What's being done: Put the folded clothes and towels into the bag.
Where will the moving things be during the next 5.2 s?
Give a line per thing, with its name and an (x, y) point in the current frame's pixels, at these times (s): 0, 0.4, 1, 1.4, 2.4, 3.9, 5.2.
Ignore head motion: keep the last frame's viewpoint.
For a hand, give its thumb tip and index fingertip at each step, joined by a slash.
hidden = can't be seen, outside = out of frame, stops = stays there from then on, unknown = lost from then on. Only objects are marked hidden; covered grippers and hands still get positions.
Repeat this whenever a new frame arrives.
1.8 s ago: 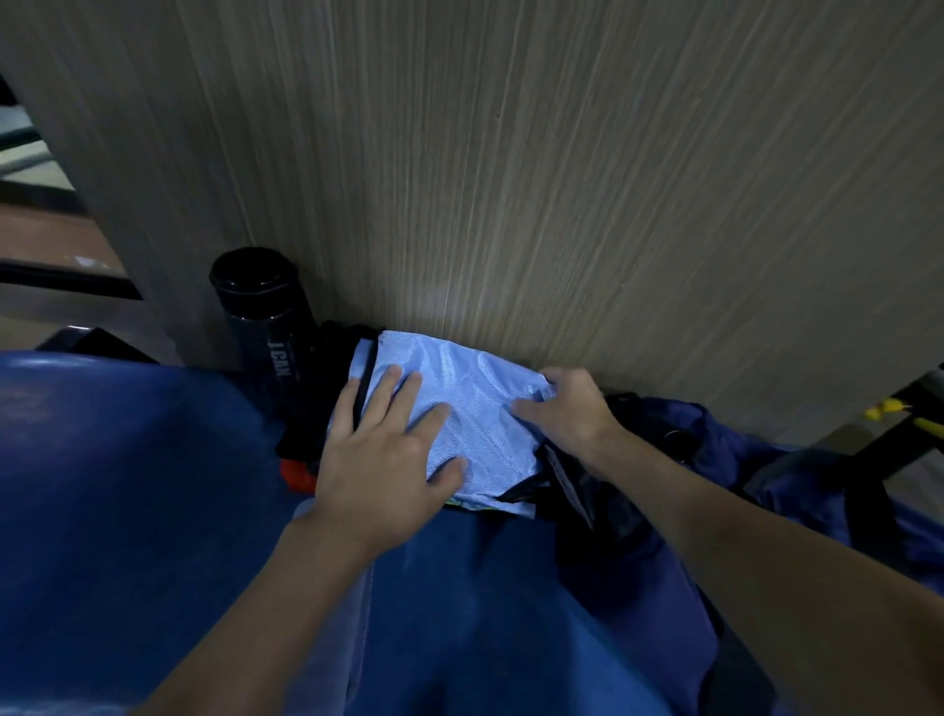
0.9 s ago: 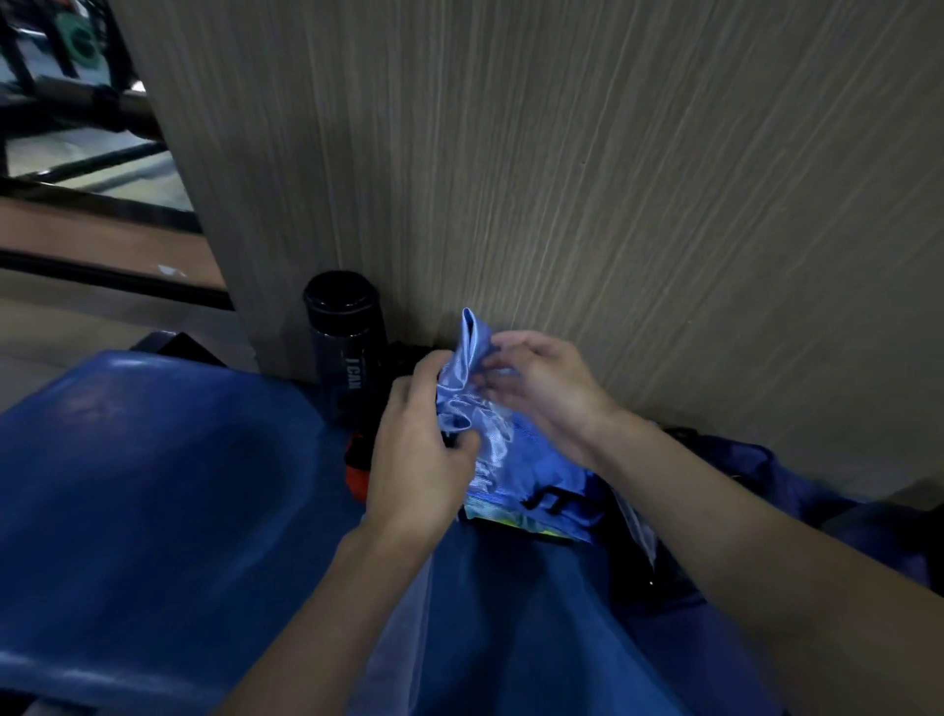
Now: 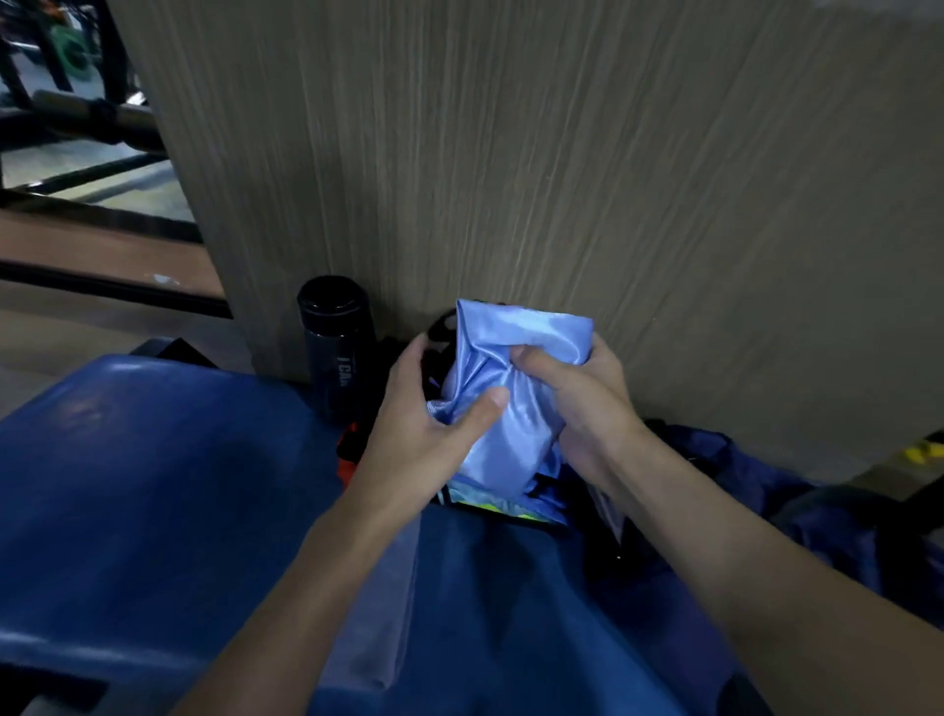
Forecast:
pale periwinkle satin garment: (512, 399) (709, 497) outside outside outside (828, 572) (732, 493)
navy duffel bag: (752, 568) (752, 568) (752, 568) (752, 568) (779, 654) (826, 660) (866, 654)
left hand: (504, 391)/(457, 324) (696, 493)/(666, 467) outside outside (752, 550)/(762, 556) (747, 498)/(819, 397) (740, 518)/(848, 430)
right hand: (509, 355)/(523, 337) (748, 452)/(785, 376) outside outside outside (855, 556)/(863, 549) (720, 531)/(724, 464)

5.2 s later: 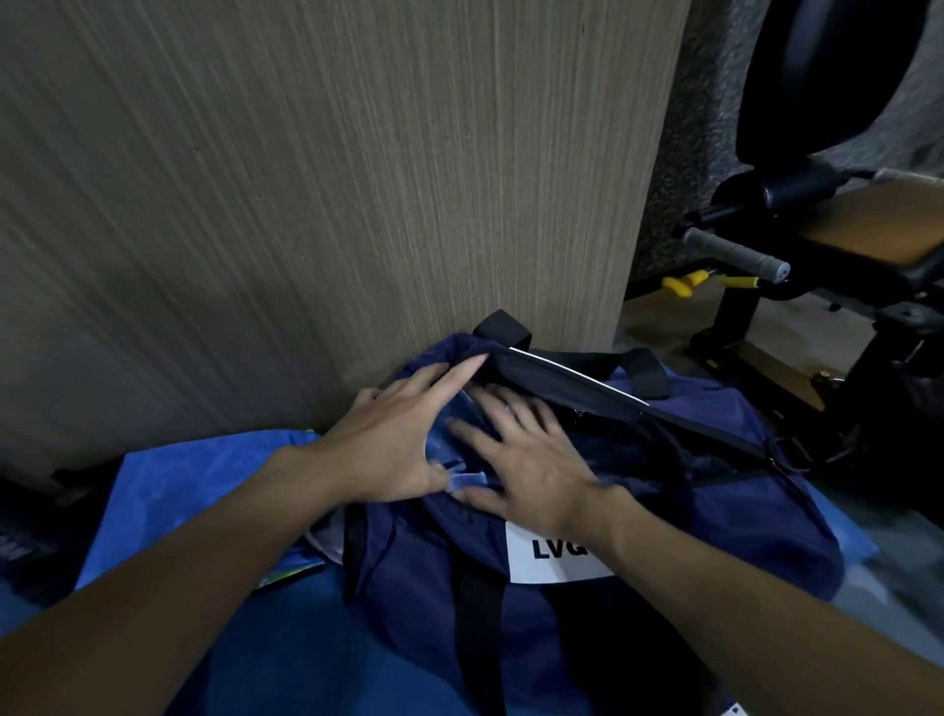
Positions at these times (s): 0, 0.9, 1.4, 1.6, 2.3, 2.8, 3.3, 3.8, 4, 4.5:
pale periwinkle satin garment: (457, 443) (453, 464) (450, 459) (448, 453) hidden hidden hidden hidden hidden hidden
royal blue satin garment: (184, 495) (184, 495) (184, 495) (184, 495) (184, 495) (184, 495) (184, 495) (179, 508) (158, 508) (130, 513)
navy duffel bag: (590, 531) (585, 534) (590, 538) (585, 532) (513, 513) stops
left hand: (454, 469)/(485, 345) (431, 494)/(471, 372) (432, 495)/(471, 379) (440, 477)/(472, 378) (196, 537)/(211, 516) (201, 547)/(212, 510) (190, 543)/(205, 495) (176, 545)/(187, 482) (130, 521)/(149, 465) (158, 509)/(139, 462)
right hand: (453, 488)/(451, 416) (447, 513)/(460, 426) (446, 504)/(463, 412) (457, 473)/(466, 446) (227, 513)/(223, 494) (274, 467)/(311, 409) (261, 438)/(275, 436) (238, 448)/(243, 433) (217, 444)/(219, 428) (162, 424)/(184, 423)

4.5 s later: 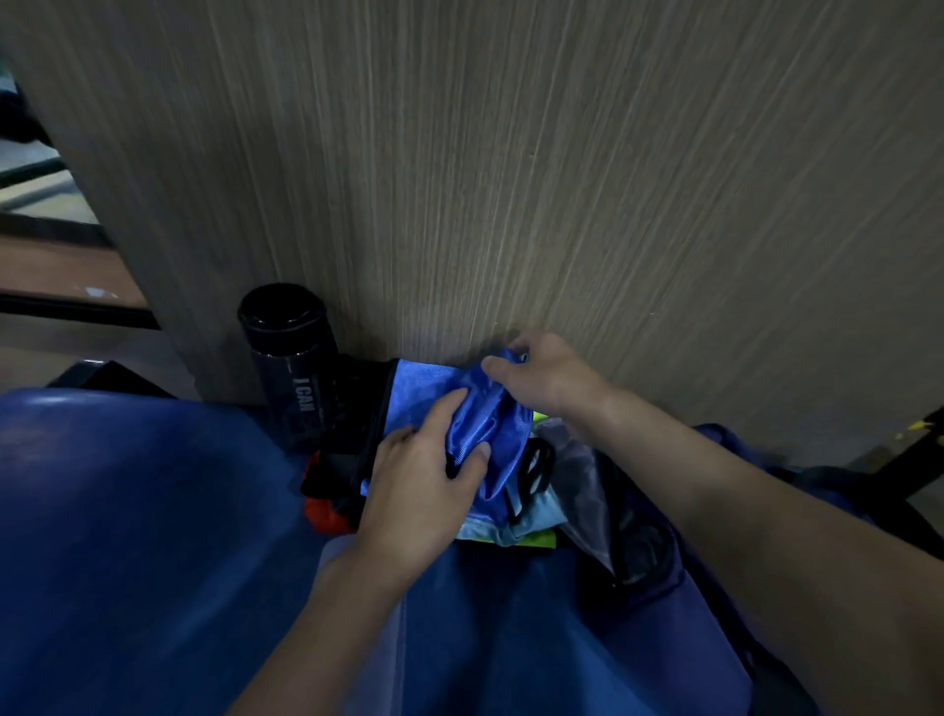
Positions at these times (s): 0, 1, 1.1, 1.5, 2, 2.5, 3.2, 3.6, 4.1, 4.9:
royal blue satin garment: (472, 428) (486, 427) (488, 424) (443, 424) (438, 421) (491, 421) outside outside outside outside
left hand: (490, 435)/(465, 380) (518, 460)/(519, 477) (503, 437)/(522, 443) (463, 419)/(408, 351) (410, 438)/(414, 368) (489, 403)/(470, 311) outside outside outside outside
right hand: (488, 353)/(501, 360) (534, 384)/(537, 382) (529, 375)/(533, 373) (442, 362)/(452, 350) (429, 369)/(456, 373) (501, 361)/(504, 354) outside outside outside outside

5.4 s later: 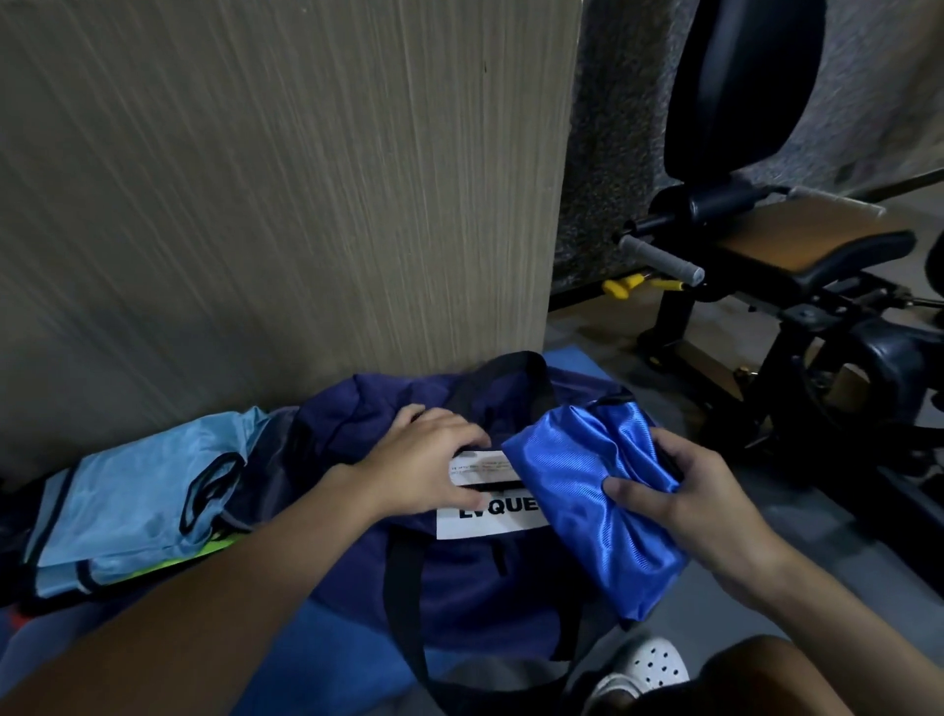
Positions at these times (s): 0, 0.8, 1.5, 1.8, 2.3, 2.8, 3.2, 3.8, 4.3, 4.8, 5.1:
royal blue satin garment: (597, 495) (499, 474) (467, 431) (447, 442) (445, 435) (441, 434) (445, 434) (429, 470) hidden hidden hidden
turquoise garment with black trim: (147, 499) (147, 499) (147, 499) (147, 499) (147, 499) (147, 499) (147, 499) (147, 499) (147, 499) (147, 499) (99, 501)
navy duffel bag: (472, 524) (470, 519) (467, 485) (467, 483) (464, 479) (466, 481) (465, 486) (421, 518) (280, 509) stops
left hand: (489, 501)/(490, 443) (472, 385)/(490, 354) (460, 352)/(478, 314) (463, 357)/(482, 319) (460, 358)/(481, 319) (455, 369)/(476, 324) (452, 366)/(474, 321) (307, 418)/(346, 387) (124, 509)/(148, 475) (125, 527)/(144, 467) (132, 521)/(137, 464)
right hand: (603, 484)/(605, 445) (515, 447)/(535, 415) (480, 419)/(513, 403) (446, 431)/(436, 400) (428, 445)/(468, 388) (422, 456)/(458, 391) (431, 457)/(464, 392) (315, 500)/(314, 501) (206, 434)/(238, 409) (229, 438)/(230, 428) (222, 435)/(223, 426)

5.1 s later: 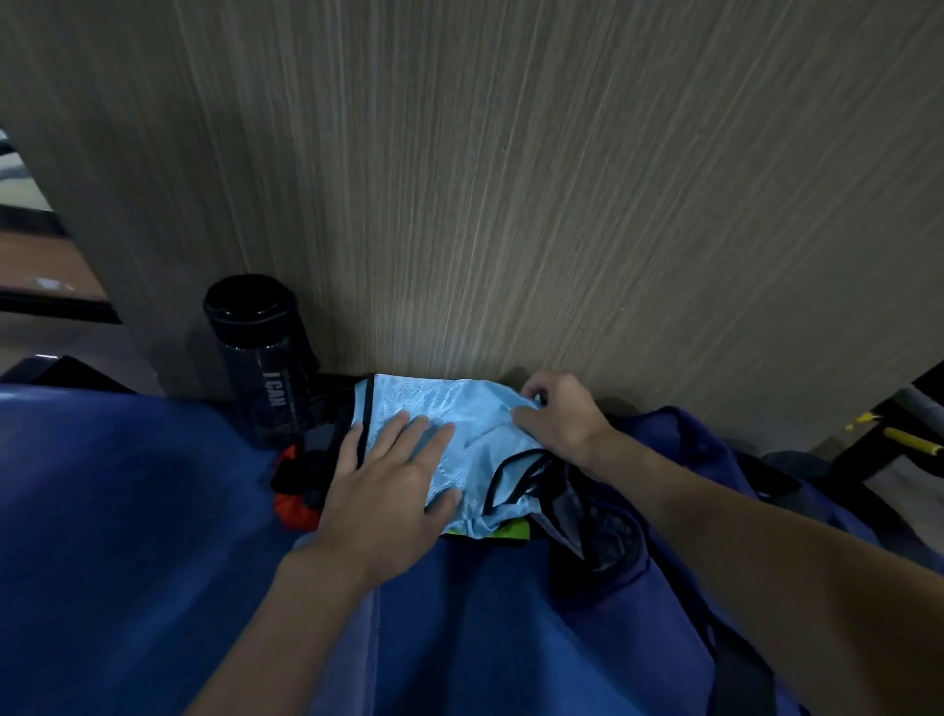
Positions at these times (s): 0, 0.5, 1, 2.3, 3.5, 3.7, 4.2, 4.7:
turquoise garment with black trim: (457, 447) (463, 450) (428, 443) (717, 516) outside outside outside outside
navy duffel bag: (723, 576) (723, 576) (723, 576) (723, 576) (723, 576) (723, 576) (723, 576) (897, 687)
left hand: (462, 478)/(451, 412) (458, 401)/(452, 381) (426, 440)/(396, 377) (655, 488)/(640, 399) outside outside outside (902, 585)/(928, 580)
right hand: (514, 415)/(519, 405) (478, 370)/(479, 361) (476, 364)/(466, 348) (681, 434)/(665, 401) outside outside outside outside

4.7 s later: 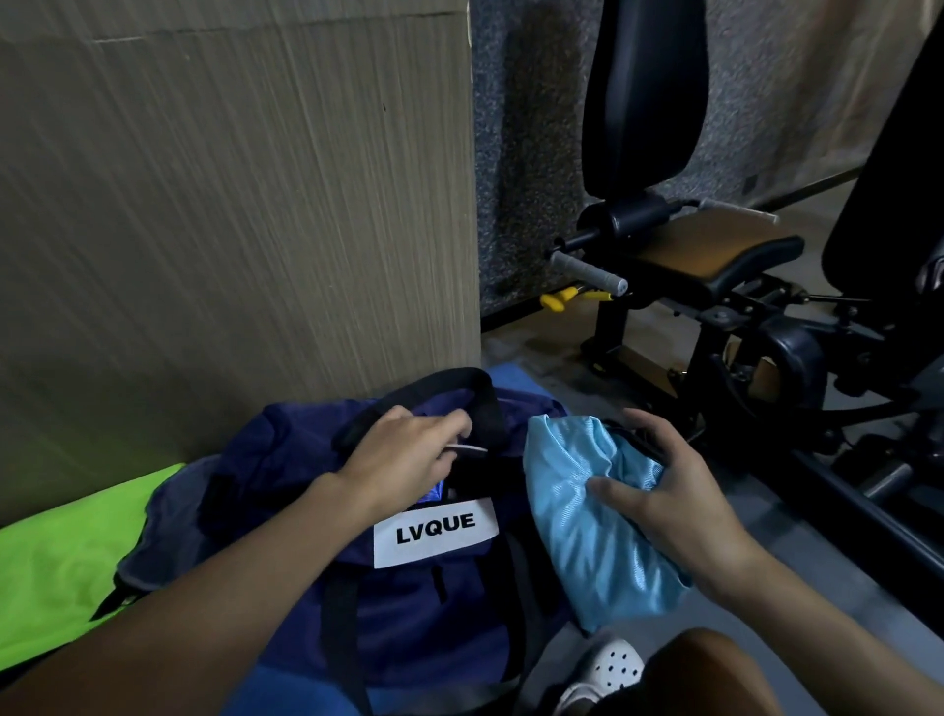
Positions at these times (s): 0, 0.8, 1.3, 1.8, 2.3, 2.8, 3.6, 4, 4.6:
turquoise garment with black trim: (597, 514) (464, 489) (462, 467) (464, 452) (462, 456) (465, 460) (465, 432) (484, 468) (484, 468)
navy duffel bag: (406, 546) (404, 543) (410, 533) (413, 536) (418, 534) (422, 535) (429, 532) (458, 513) (493, 465)
left hand: (453, 453)/(461, 441) (460, 376)/(476, 357) (451, 365)/(463, 358) (455, 371)/(469, 359) (452, 384)/(470, 358) (442, 398)/(461, 360) (438, 382)/(456, 340) (363, 415)/(389, 371) (31, 567)/(53, 533)
right hand: (585, 480)/(616, 408) (458, 456)/(479, 403) (453, 439)/(490, 398) (427, 495)/(441, 432) (427, 482)/(443, 417) (440, 464)/(461, 413) (426, 468)/(434, 417) (365, 522)/(350, 478) (83, 589)/(73, 554)

